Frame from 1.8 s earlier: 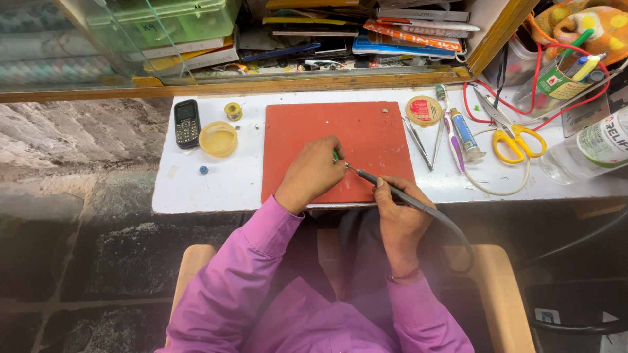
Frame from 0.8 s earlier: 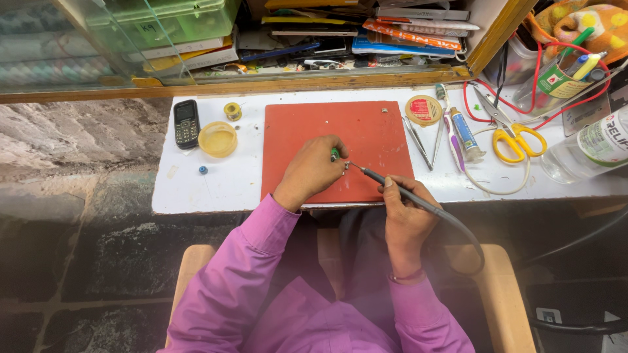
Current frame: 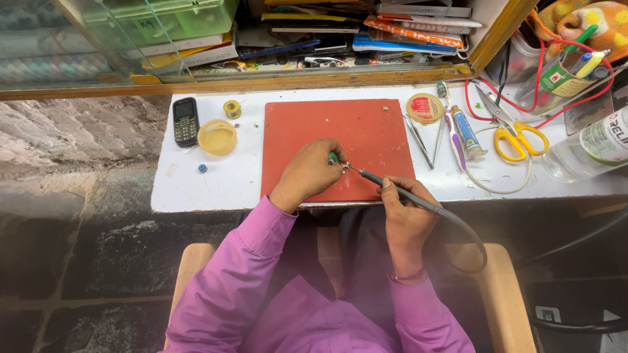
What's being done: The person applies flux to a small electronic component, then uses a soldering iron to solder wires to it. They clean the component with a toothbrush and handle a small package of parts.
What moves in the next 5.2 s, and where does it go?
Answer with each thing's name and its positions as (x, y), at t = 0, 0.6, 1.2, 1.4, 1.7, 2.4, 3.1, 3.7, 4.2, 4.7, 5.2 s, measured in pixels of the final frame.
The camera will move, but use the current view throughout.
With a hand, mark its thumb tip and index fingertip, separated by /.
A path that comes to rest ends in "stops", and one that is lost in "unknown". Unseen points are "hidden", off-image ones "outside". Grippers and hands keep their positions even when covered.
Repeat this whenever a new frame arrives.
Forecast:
left hand: (342, 166)/(340, 161) (339, 167)/(340, 162) (341, 165)/(339, 160) (340, 163)/(339, 158) (333, 166)/(338, 158) (331, 167)/(338, 156) (332, 165)/(338, 153) (338, 165)/(338, 150) (333, 164)/(335, 150) (333, 161)/(332, 147) (332, 160)/(331, 145)

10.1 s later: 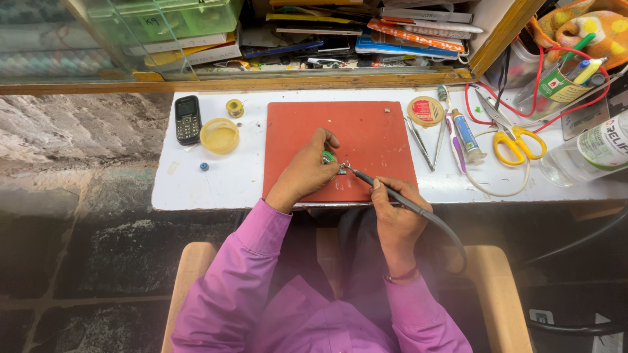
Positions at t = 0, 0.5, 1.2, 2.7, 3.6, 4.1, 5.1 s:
grey soldering iron: (388, 190) (388, 190) (388, 190) (400, 191) (415, 191) (409, 196) (385, 189)
green solder wire spool: (329, 158) (329, 158) (329, 157) (300, 143) (258, 142) stops
small circuit board: (341, 170) (341, 170) (341, 170) (341, 170) (338, 168) (338, 155) (341, 157)
left hand: (334, 165)/(333, 145) (335, 166)/(332, 147) (334, 166)/(333, 145) (316, 142)/(304, 125) (334, 173)/(333, 166) (334, 159)/(333, 154) (336, 158)/(335, 153)
right hand: (378, 181)/(380, 178) (378, 181)/(380, 178) (378, 182)/(380, 178) (390, 182)/(392, 177) (407, 182)/(409, 177) (398, 187)/(403, 181) (373, 179)/(378, 174)

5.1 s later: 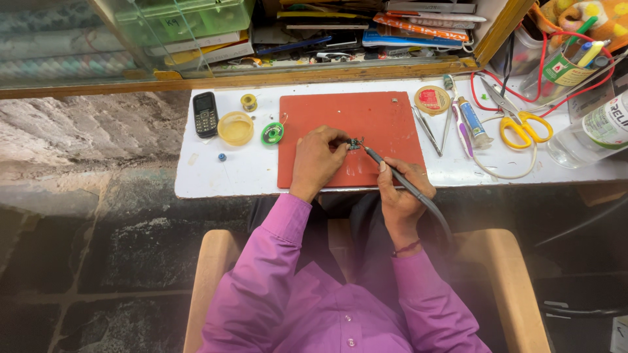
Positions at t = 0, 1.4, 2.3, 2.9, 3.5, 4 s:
grey soldering iron: (395, 174) (441, 176) (400, 177) (399, 178) (431, 165) (412, 176)
green solder wire spool: (273, 133) (278, 125) (319, 157) (352, 182) (338, 153) (339, 149)
left hand: (347, 147)/(346, 142) (291, 128)/(286, 121) (370, 183)/(368, 176) (368, 185)/(365, 180) (352, 150)/(347, 150) (350, 140)/(345, 145)
right hand: (384, 164)/(389, 159) (432, 169)/(436, 163) (376, 178)/(386, 163) (374, 181)/(385, 166) (426, 163)/(420, 148) (400, 170)/(404, 160)

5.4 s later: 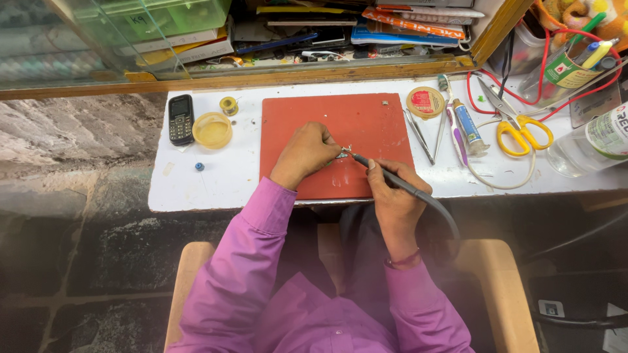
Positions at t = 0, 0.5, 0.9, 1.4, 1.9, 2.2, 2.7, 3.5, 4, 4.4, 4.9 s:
green solder wire spool: hidden hidden hidden hidden hidden (327, 161) (317, 144) stops
left hand: (338, 150)/(327, 156) (334, 148)/(327, 152) (335, 147)/(327, 152) (332, 149)/(327, 154) (333, 146)/(327, 154) (336, 144)/(327, 148) (332, 139)/(326, 142) stops

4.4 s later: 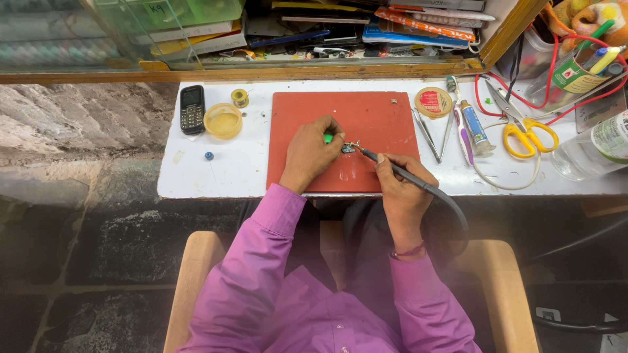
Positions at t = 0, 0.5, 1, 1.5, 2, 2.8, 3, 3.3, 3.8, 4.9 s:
grey soldering iron: (395, 168) (396, 169) (394, 167) (395, 169) (406, 173) (411, 172) (410, 172) (408, 172) (395, 173) (400, 173)
left hand: (341, 135)/(338, 135) (342, 136)/(340, 135) (343, 135)/(340, 134) (343, 136)/(340, 133) (336, 123)/(331, 120) (342, 151)/(337, 144) stops
right hand: (381, 156)/(385, 155) (382, 158)/(385, 157) (380, 155)/(384, 155) (381, 157)/(385, 155) (393, 158)/(397, 157) (399, 159)/(402, 157) (398, 159)/(402, 157) (397, 160)/(399, 157) (383, 163)/(388, 157) (388, 164)/(392, 158)

